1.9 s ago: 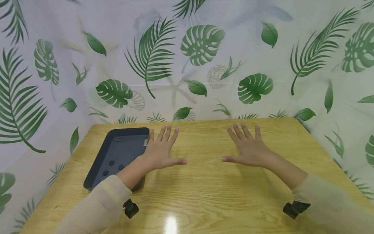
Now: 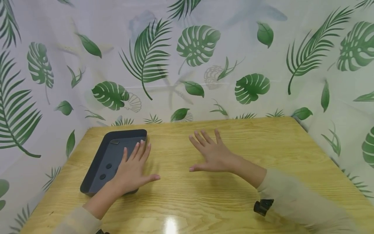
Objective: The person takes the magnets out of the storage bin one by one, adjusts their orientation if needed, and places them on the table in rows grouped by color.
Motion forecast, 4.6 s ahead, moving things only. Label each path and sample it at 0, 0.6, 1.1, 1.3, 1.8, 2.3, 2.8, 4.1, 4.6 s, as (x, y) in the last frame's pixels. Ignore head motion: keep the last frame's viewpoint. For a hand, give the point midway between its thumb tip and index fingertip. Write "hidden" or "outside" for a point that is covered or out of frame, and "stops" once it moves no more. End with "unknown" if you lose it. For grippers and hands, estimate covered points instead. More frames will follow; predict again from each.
dark gray storage bin: (115, 161) (115, 161) (115, 161) (115, 161) (115, 161) (115, 161) (117, 161) (120, 161) (126, 158)

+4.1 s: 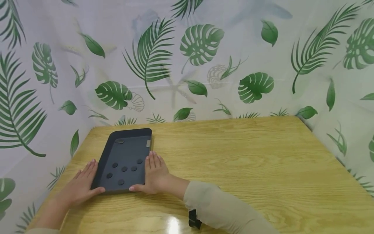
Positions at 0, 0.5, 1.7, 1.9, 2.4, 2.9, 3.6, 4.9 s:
dark gray storage bin: (123, 160) (130, 158) (148, 155) (151, 155) (158, 155) (164, 155) (172, 155) (197, 154)
left hand: (115, 170) (121, 168) (138, 165) unknown
right hand: (148, 167) (155, 165) (172, 163) (176, 163) unknown

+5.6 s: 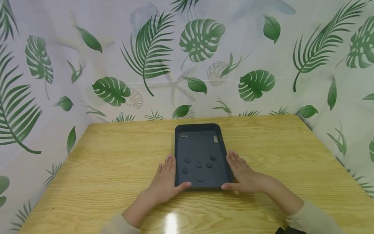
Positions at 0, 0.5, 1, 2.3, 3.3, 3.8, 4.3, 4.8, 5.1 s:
round black magnet: (200, 179) (200, 179) (200, 179) (200, 179) (200, 179) (200, 179) (203, 186) stops
right hand: (228, 165) (231, 169) (230, 167) (209, 167) (207, 175) (207, 178) stops

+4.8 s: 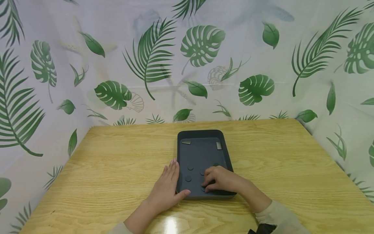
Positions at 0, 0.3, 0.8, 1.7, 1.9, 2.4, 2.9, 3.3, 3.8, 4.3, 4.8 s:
round black magnet: (204, 189) (204, 189) (204, 186) (212, 171) (216, 167) (229, 155) (236, 152) (240, 152) (240, 154) (239, 151) (240, 151)
right hand: (208, 184) (208, 184) (209, 182) (215, 168) (219, 164) (231, 154) (237, 151) (242, 150) (241, 152) (241, 149) (241, 148)

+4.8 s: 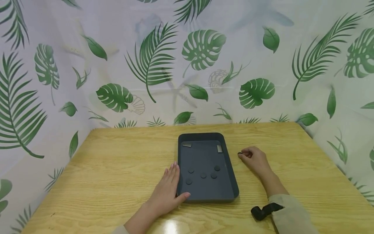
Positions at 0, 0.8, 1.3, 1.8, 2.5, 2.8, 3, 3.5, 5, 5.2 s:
round black magnet: (217, 168) (217, 168) (217, 168) (217, 168) (217, 168) (217, 169) (217, 168) (216, 165) (231, 152) (237, 148)
right hand: (241, 150) (231, 149) (223, 156) (220, 159) (220, 166) (220, 166) (220, 167) (219, 162) (233, 150) (239, 147)

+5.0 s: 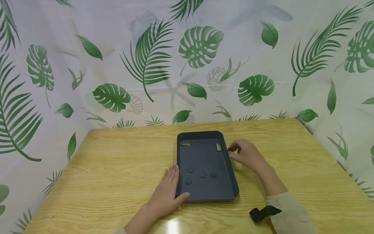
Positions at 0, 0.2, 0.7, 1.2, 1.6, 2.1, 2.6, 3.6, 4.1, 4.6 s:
round black magnet: (230, 150) (237, 146) (250, 143) (250, 147) (251, 149) stops
right hand: (233, 148) (238, 145) (250, 142) (251, 145) (251, 147) (251, 148) (252, 148) (250, 144) (243, 141) (235, 144)

